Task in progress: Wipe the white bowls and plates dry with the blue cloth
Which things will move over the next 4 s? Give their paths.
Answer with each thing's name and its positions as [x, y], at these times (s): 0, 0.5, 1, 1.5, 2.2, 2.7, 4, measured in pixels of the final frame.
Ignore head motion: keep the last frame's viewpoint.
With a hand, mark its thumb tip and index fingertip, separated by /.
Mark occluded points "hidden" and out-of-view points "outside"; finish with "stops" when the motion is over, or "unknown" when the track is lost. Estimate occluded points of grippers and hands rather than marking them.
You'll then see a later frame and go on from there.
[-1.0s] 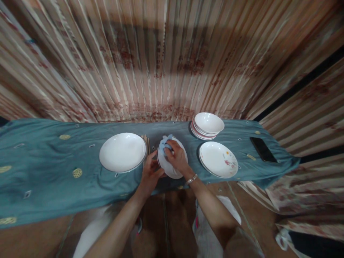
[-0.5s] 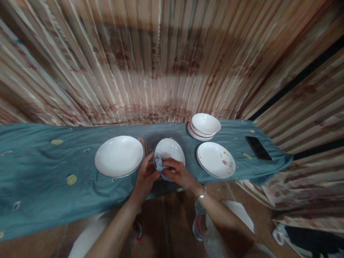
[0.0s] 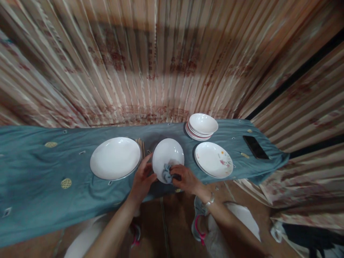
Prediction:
white plate with dark rim: [168, 161] [167, 157] [167, 154] [169, 153] [200, 156] [216, 158] [213, 159]
blue cloth: [168, 173] [171, 152] [157, 158] [175, 165] [222, 151] [238, 155] [237, 156]
left hand: [159, 173]/[152, 155] [161, 169]/[152, 153] [159, 166]/[151, 153] [161, 164]/[152, 149] [186, 165]/[180, 150] [204, 168]/[199, 152] [203, 168]/[195, 152]
right hand: [173, 180]/[168, 178] [174, 157]/[169, 152] [161, 167]/[154, 162] [180, 172]/[174, 170] [223, 148]/[221, 157] [233, 152]/[234, 159] [233, 155]/[238, 157]

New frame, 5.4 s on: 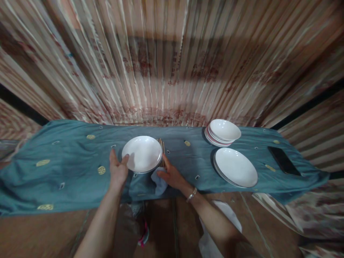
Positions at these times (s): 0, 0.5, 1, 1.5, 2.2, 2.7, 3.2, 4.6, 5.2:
white plate with dark rim: [142, 153] [142, 153] [151, 152] [162, 150] [186, 162] [188, 160] [190, 160] [190, 158] [188, 161]
blue cloth: hidden [158, 181] [160, 180] [183, 173] [190, 157] [184, 167] [174, 151] [182, 169] [190, 151]
left hand: [128, 154]/[115, 147] [129, 159]/[123, 149] unknown

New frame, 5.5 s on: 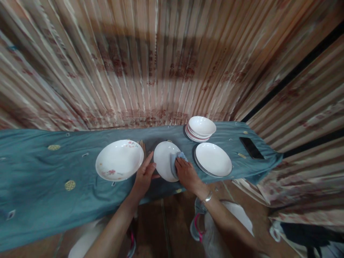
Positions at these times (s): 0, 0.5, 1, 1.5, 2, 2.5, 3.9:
blue cloth: [177, 161] [166, 175] [156, 163] [157, 146] [175, 151] [176, 163] [161, 153]
left hand: [158, 163]/[153, 153] [157, 161]/[154, 152] [155, 160]/[155, 153] [163, 168]/[156, 151] [163, 169]/[154, 153] [158, 166]/[150, 151] [157, 163]/[151, 151]
right hand: [179, 169]/[174, 161] [171, 181]/[163, 173] [159, 169]/[155, 154] [162, 149]/[154, 143] [179, 151]/[178, 149] [182, 166]/[182, 166] [163, 155]/[161, 145]

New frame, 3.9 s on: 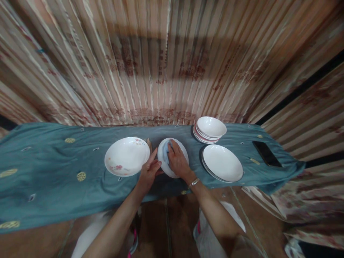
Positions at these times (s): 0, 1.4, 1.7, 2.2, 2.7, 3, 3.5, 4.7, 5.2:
blue cloth: [167, 152] [174, 146] [165, 144] [160, 157] [175, 171] [181, 165] [169, 163] [180, 164] [168, 160]
right hand: [169, 154]/[167, 144] [175, 149]/[173, 143] [168, 149]/[164, 141] [163, 159]/[158, 157] [173, 171]/[173, 175] [181, 162]/[181, 167] [170, 167]/[166, 167] [180, 171]/[177, 167] [171, 168]/[164, 158]

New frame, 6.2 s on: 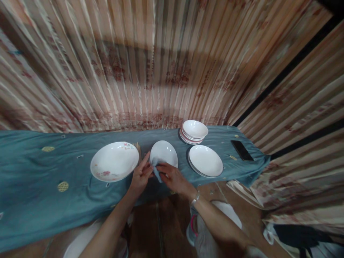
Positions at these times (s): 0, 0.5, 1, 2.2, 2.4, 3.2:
white plate with dark rim: [164, 157] [165, 161] [163, 161] [166, 158] [166, 161] [166, 164]
blue cloth: [156, 169] [159, 151] [170, 149] [153, 156] [151, 155] [176, 155]
left hand: [156, 165]/[150, 152] [157, 167]/[152, 152] [157, 168]/[151, 153] [158, 169]/[156, 158] [159, 171]/[159, 160] [158, 173]/[154, 157]
right hand: [159, 174]/[151, 171] [157, 161]/[154, 149] [168, 159]/[165, 151] [158, 166]/[150, 155] [156, 163]/[148, 155] [178, 152]/[177, 154]

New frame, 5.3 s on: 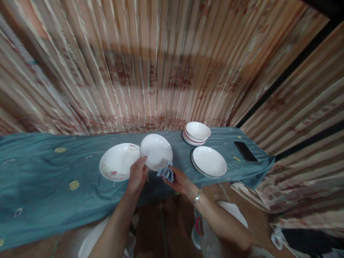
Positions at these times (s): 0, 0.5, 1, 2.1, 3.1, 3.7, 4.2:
white plate with dark rim: [156, 152] [162, 151] [165, 152] [166, 156] [163, 159] [160, 159] [165, 158]
blue cloth: [167, 173] [171, 168] [180, 164] [186, 152] [170, 142] [169, 150] [159, 164]
left hand: [148, 156]/[150, 156] [157, 160]/[156, 157] [163, 171]/[162, 161] [159, 158]/[159, 158] [158, 160]/[156, 159] [155, 159]/[154, 157] [158, 161]/[156, 158]
right hand: [166, 164]/[165, 168] [170, 162]/[172, 165] [178, 157]/[180, 165] [188, 151]/[185, 149] [171, 143]/[167, 139] [165, 158]/[170, 147] [157, 179]/[159, 159]

